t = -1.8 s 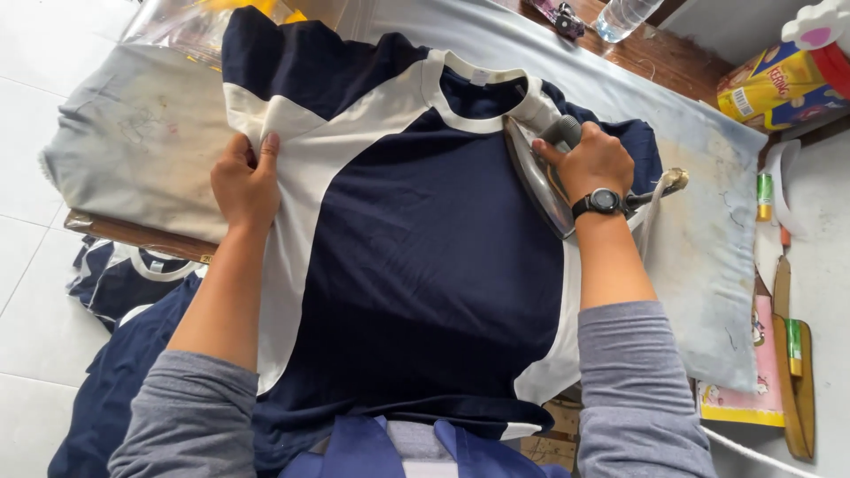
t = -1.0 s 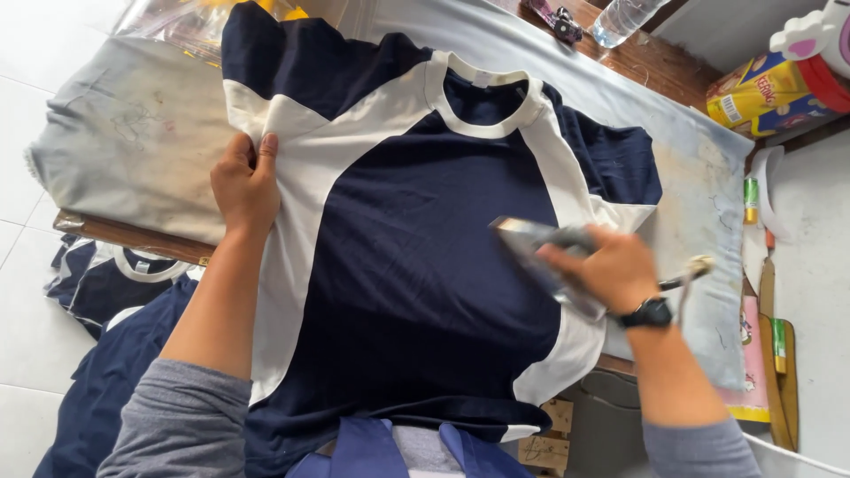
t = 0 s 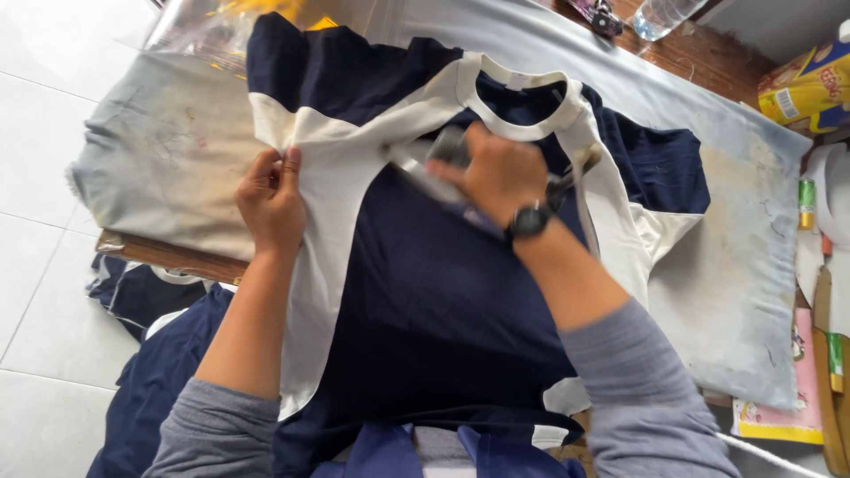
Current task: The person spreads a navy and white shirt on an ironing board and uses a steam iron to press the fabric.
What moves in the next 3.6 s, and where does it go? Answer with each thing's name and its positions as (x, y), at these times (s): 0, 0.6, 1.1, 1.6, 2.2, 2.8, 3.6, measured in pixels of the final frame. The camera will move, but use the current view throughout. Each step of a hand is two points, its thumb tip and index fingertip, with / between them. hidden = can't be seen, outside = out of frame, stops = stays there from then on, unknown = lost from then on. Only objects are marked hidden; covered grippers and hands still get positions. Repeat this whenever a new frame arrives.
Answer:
navy and white T-shirt: (458, 246) (459, 253) (467, 256) (478, 254) (481, 254) (477, 253) (496, 257)
grey electric iron: (458, 175) (434, 179) (476, 200) (539, 315) (568, 298) (486, 247) (532, 301)
left hand: (287, 151)/(290, 166) (290, 152)/(289, 163) (292, 154)/(287, 163) (290, 160)/(282, 165) (289, 160)/(281, 166) (273, 154)/(280, 166) (334, 155)/(292, 117)
right hand: (425, 176)/(472, 159) (395, 179)/(444, 165) (450, 194)/(492, 181) (515, 319)/(554, 295) (545, 299)/(589, 275) (457, 252)/(491, 224) (507, 304)/(547, 285)

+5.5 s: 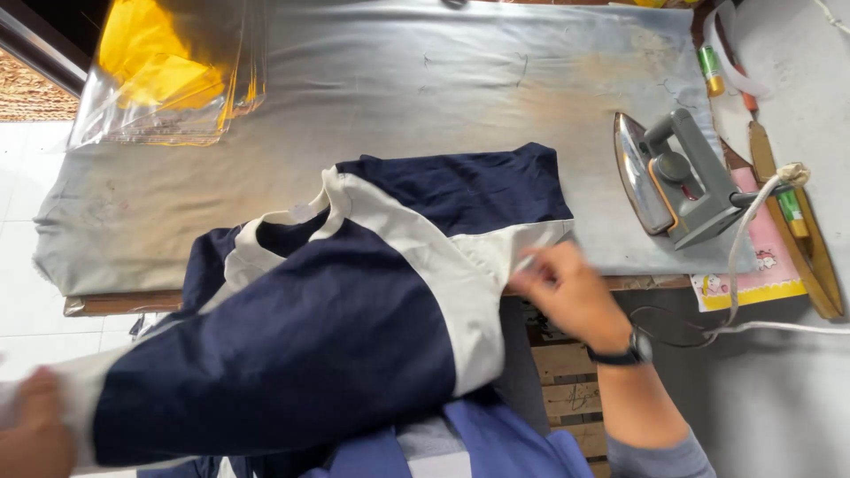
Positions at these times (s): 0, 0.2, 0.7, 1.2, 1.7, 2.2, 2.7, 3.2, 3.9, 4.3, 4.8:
navy and white T-shirt: (339, 312) (348, 308) (372, 287) (376, 273) (375, 277) (363, 281) (361, 275) (361, 280) (361, 278) (366, 280) (361, 292)
grey electric iron: (675, 179) (675, 179) (675, 179) (675, 179) (657, 171) (493, 157) (387, 160) (566, 177) (410, 197) (411, 189) (655, 165)
left hand: (47, 369)/(59, 428) (212, 319)/(178, 292) (356, 177)/(344, 172) (324, 194)/(294, 148) (331, 181)/(320, 151) (319, 186)/(303, 162) (312, 185)/(291, 163) (317, 184)/(295, 160) (310, 186)/(290, 163) (310, 188)/(292, 164) (263, 279)/(228, 240)
right hand: (515, 282)/(520, 256) (545, 210)/(564, 211) (563, 235)/(580, 217) (540, 171)/(543, 134) (631, 123)/(685, 142) (461, 129)/(504, 123) (351, 145)/(388, 131) (553, 137)/(596, 143) (378, 188)/(413, 177) (388, 170)/(425, 157) (612, 116)/(664, 86)

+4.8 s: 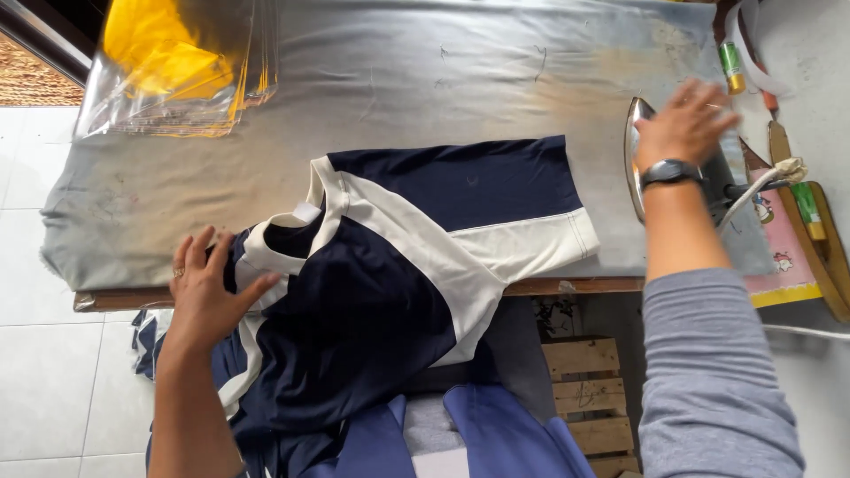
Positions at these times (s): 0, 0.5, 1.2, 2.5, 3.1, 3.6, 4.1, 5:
navy and white T-shirt: (372, 292) (349, 319) (452, 299) (380, 283) (396, 283) (396, 283) (396, 283) (412, 282)
grey electric iron: (673, 166) (673, 166) (673, 166) (364, 119) (365, 143) (479, 159) (368, 102) (650, 156)
left hand: (273, 276)/(237, 236) (154, 293)/(141, 295) (386, 146)/(383, 109) (271, 151)/(267, 152) (221, 152)/(222, 155) (231, 147)/(229, 152) (211, 149)/(212, 151) (324, 292)/(311, 288)
right hand: (627, 117)/(683, 87) (564, 189)/(570, 191) unknown

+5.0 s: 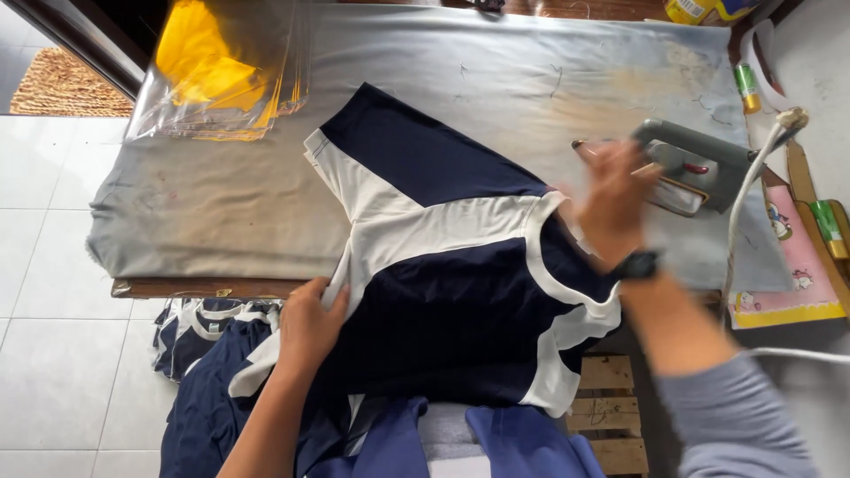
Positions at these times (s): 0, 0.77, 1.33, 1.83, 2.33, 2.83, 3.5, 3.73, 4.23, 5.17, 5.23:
navy and white T-shirt: (432, 285) (460, 369) (419, 367) (396, 194) (371, 12) (384, 147) (395, 165) stops
left hand: (348, 290)/(335, 286) (418, 314)/(436, 287) (201, 436)/(182, 352) unknown
right hand: (556, 193)/(586, 174) (420, 443)/(442, 419) (708, 342)/(675, 316) unknown

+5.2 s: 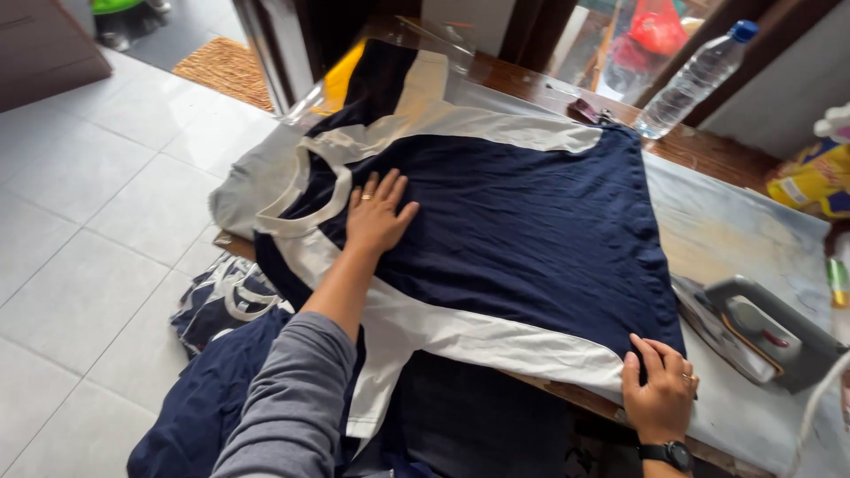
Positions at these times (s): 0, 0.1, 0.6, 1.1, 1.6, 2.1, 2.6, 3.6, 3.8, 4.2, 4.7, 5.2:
navy and white T-shirt: (491, 232) (487, 232) (467, 225) stops
grey electric iron: (744, 329) (744, 329) (744, 329) (744, 329) (581, 288) (555, 239) (587, 233) (598, 244) (555, 269) (534, 225) (474, 209) (443, 208)
left hand: (415, 205)/(403, 177) (403, 197)/(389, 170) (378, 187)/(362, 162) (374, 190)/(364, 164) (371, 187)/(360, 163) (370, 187)/(359, 163) (371, 189)/(362, 165) (367, 192)/(358, 169) (366, 192)/(357, 168) (363, 193)/(357, 170) (359, 188)/(354, 166) (335, 178)/(345, 161)
right hand: (633, 357)/(634, 338) (632, 357)/(633, 338) (657, 343)/(661, 322) (727, 290)/(769, 306) (565, 277)/(607, 271) (530, 217)/(568, 227) (566, 198)/(609, 217) (565, 212)/(603, 227) (520, 252)/(558, 251) (500, 213)/(539, 212) (446, 207)/(482, 197) (417, 211)/(453, 198)

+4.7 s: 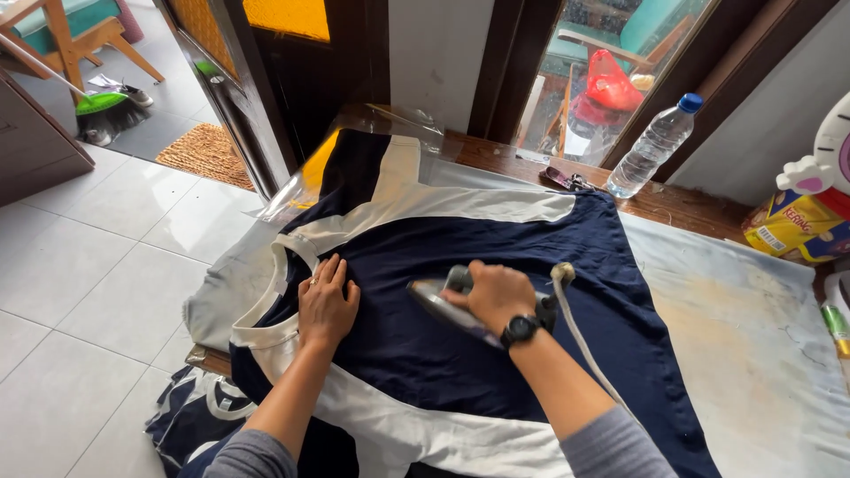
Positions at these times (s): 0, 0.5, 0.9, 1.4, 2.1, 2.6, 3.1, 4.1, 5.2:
grey electric iron: (471, 305) (441, 307) (417, 308) (400, 291) (540, 301) (628, 325) (609, 272) (655, 367) (449, 366)
left hand: (351, 285)/(344, 262) (326, 279)/(334, 260) (308, 280)/(316, 260) (304, 281)/(312, 262) (372, 291)/(365, 260) (372, 290)/(363, 260) (372, 289)/(363, 258) (373, 288)/(364, 257) (357, 278)/(359, 254)
right hand: (441, 302)/(477, 287) (412, 309)/(448, 290) (389, 313)/(423, 292) (363, 287)/(398, 272) (518, 273)/(551, 272) (604, 297)/(642, 302) (578, 248)/(616, 246) (613, 346)/(666, 344) (437, 364)/(446, 345)

